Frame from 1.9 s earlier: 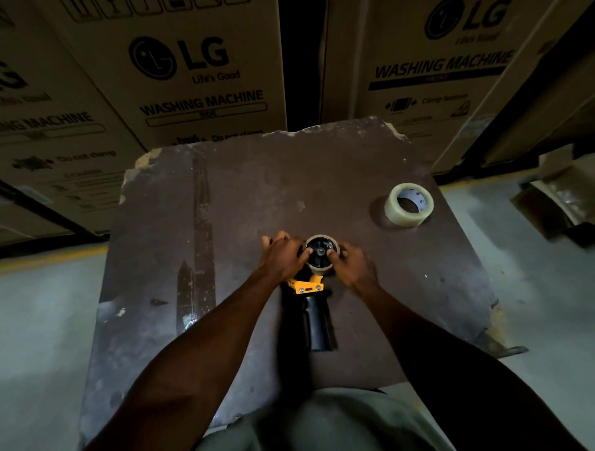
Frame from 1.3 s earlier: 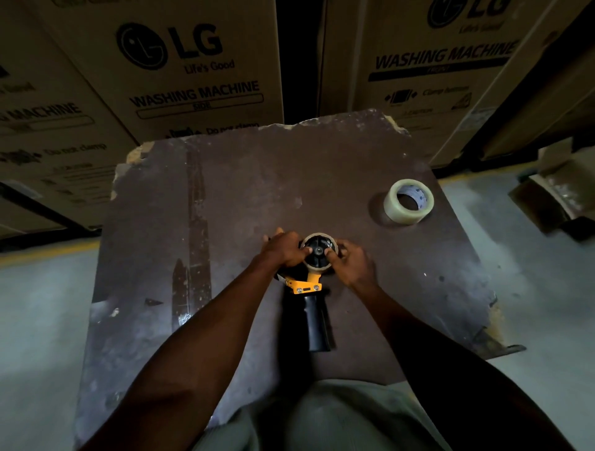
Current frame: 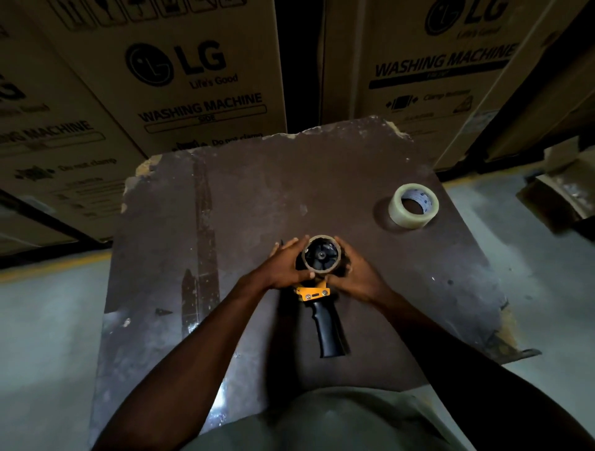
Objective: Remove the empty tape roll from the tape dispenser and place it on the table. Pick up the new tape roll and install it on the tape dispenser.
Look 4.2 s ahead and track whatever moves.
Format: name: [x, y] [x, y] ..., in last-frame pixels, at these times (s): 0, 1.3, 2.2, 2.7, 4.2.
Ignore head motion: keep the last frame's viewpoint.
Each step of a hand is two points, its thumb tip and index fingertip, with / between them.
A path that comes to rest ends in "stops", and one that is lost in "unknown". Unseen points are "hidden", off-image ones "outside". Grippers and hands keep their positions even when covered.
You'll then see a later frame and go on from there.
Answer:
empty cardboard tape roll: [322, 254] [324, 251] [331, 249] [371, 265] [475, 312]
left hand: [313, 274]/[305, 236] [320, 268]/[318, 237] [323, 264]/[318, 230] [332, 275]/[325, 241] [296, 297]/[291, 285]
right hand: [319, 279]/[327, 240] [322, 275]/[328, 241] [321, 271]/[337, 233] [361, 285]/[380, 239] [327, 324]/[336, 312]

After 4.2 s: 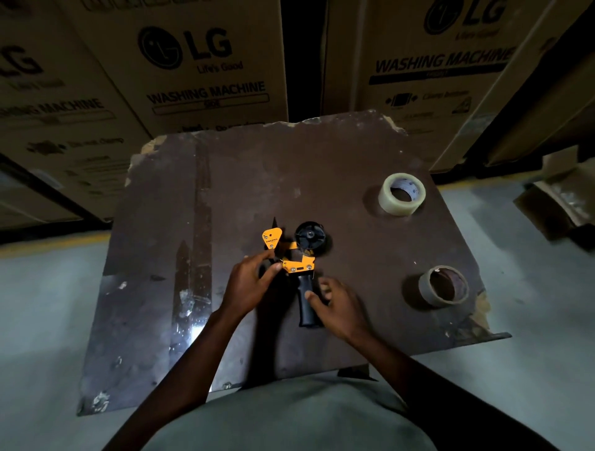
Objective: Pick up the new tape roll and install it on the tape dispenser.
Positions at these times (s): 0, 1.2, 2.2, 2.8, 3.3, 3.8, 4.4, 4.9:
orange and black tape dispenser: [299, 264] [301, 217] [307, 183] [314, 177] [308, 231] [302, 266] stops
left hand: [280, 265]/[277, 255] [264, 214]/[269, 229] [273, 176]/[284, 182] [280, 195]/[286, 195] [270, 228]/[273, 225] [274, 256]/[278, 256] [291, 255]/[291, 244] [379, 208]/[366, 188]
right hand: [308, 294]/[318, 285] [292, 248]/[292, 251] [294, 216]/[296, 220] [299, 209]/[302, 215] [299, 259]/[298, 263] [301, 291]/[300, 300] [334, 268]/[353, 257] [400, 213]/[428, 196]

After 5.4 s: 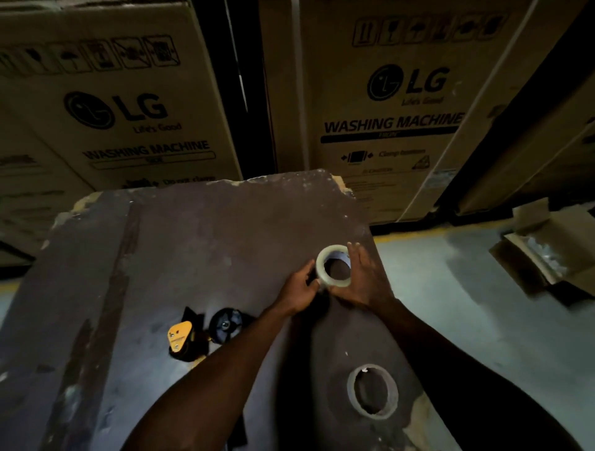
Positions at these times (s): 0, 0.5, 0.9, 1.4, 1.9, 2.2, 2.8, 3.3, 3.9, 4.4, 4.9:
full clear tape roll: [336, 266] [325, 280] [248, 321] [181, 339] [172, 356] [179, 360] [184, 354] [189, 366] [202, 361] [208, 337] [216, 324]
left hand: [318, 283]/[317, 261] [315, 284]/[306, 259] [240, 305]/[246, 279] [166, 320]/[182, 288] [147, 335]/[172, 296] [157, 337]/[171, 314] [158, 327]/[165, 319] [161, 322]/[165, 327] [147, 328]/[157, 326] [161, 334]/[163, 328] [163, 328]/[169, 317]
right hand: [327, 286]/[352, 244] [311, 280]/[344, 262] [245, 335]/[260, 298] [173, 373]/[197, 299] [158, 370]/[178, 307] [167, 388]/[195, 299] [166, 380]/[187, 292] [166, 382]/[187, 316] [178, 389]/[194, 309] [195, 371]/[204, 297] [205, 359]/[210, 287]

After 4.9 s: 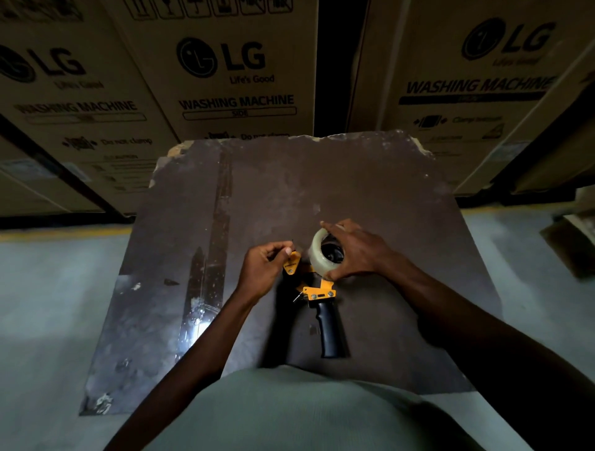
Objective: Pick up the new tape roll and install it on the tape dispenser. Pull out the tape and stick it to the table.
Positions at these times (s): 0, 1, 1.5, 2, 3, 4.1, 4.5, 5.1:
left hand: [288, 250]/[291, 242] [311, 258]/[309, 238] [312, 256]/[310, 235] [318, 266]/[310, 245] [311, 279]/[305, 256] [310, 270]/[309, 271] [317, 274]/[312, 269] [315, 273]/[312, 266]
right hand: [327, 278]/[323, 221] [319, 279]/[318, 227] [320, 277]/[318, 229] [318, 279]/[321, 235] [314, 283]/[321, 231] [345, 289]/[355, 255] [326, 315]/[342, 331] [337, 280]/[339, 293]

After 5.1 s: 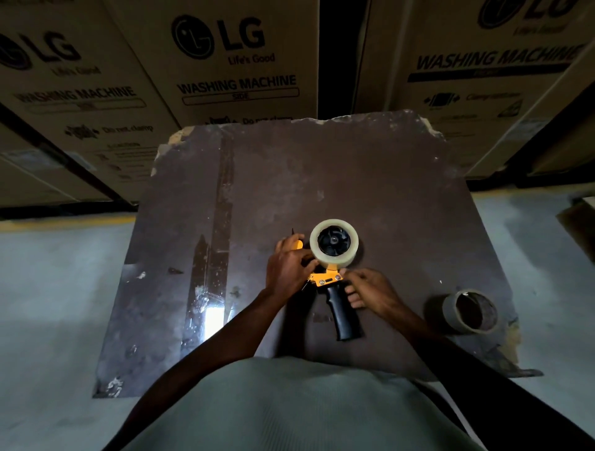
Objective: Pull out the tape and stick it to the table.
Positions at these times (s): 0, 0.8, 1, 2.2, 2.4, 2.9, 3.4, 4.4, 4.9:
left hand: [318, 261]/[314, 255] [322, 264]/[315, 259] [322, 263]/[316, 259] [314, 251]/[309, 252] [313, 253]/[305, 249] [310, 252]/[308, 250] [313, 264]/[313, 262] [275, 264]/[276, 263] [274, 267]/[274, 265]
right hand: [340, 269]/[342, 282] [321, 294]/[330, 309] [325, 298]/[326, 301] [328, 291]/[327, 299] [328, 291]/[327, 298] [330, 288]/[327, 298] [324, 293]/[324, 299] [333, 291]/[333, 299] [333, 290]/[331, 302]

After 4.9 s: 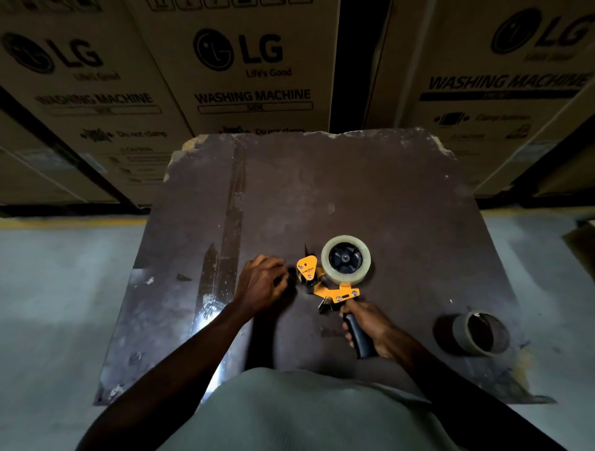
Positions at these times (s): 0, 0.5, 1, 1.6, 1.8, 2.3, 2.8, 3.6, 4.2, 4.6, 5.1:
orange and black tape dispenser: [337, 292] [343, 297] [343, 297] [343, 298] [343, 297] [343, 296] [339, 297] [342, 298] [347, 302] [366, 326] [380, 364]
full clear tape roll: [346, 259] [350, 264] [350, 263] [350, 264] [350, 264] [351, 263] [351, 263] [350, 263] [356, 270] [382, 291] [381, 325]
left hand: [284, 279]/[284, 276] [277, 259]/[272, 264] [294, 246]/[293, 250] [290, 246]/[299, 248] [288, 246]/[296, 247] [316, 270]/[301, 245] [314, 272]/[301, 248] [312, 269]/[298, 245] [289, 272]/[293, 279] [322, 267]/[331, 284] [349, 306]/[348, 304]
right hand: [343, 305]/[341, 317] [348, 313]/[348, 322] [348, 316]/[348, 323] [349, 315]/[349, 323] [349, 314]/[349, 322] [347, 315]/[348, 323] [332, 314]/[328, 293] [356, 297]/[368, 302] [346, 330]/[345, 334] [365, 358]/[369, 364] [383, 396]/[396, 388]

